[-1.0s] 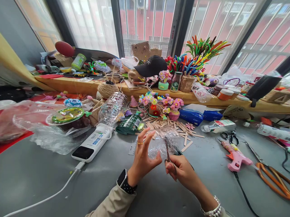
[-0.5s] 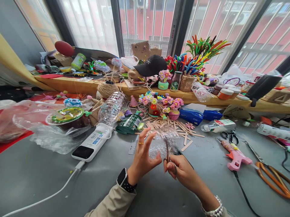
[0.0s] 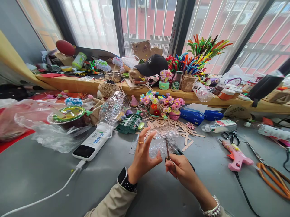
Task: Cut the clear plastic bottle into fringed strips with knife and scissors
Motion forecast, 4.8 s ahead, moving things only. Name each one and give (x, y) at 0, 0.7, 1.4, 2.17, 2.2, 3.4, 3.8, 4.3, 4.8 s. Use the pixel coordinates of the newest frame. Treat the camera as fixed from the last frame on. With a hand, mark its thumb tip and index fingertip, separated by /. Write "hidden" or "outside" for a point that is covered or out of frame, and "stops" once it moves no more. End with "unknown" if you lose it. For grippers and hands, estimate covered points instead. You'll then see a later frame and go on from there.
left hand: (156, 151)/(156, 133) (163, 152)/(146, 124) (161, 151)/(152, 128) (162, 150)/(151, 130) stops

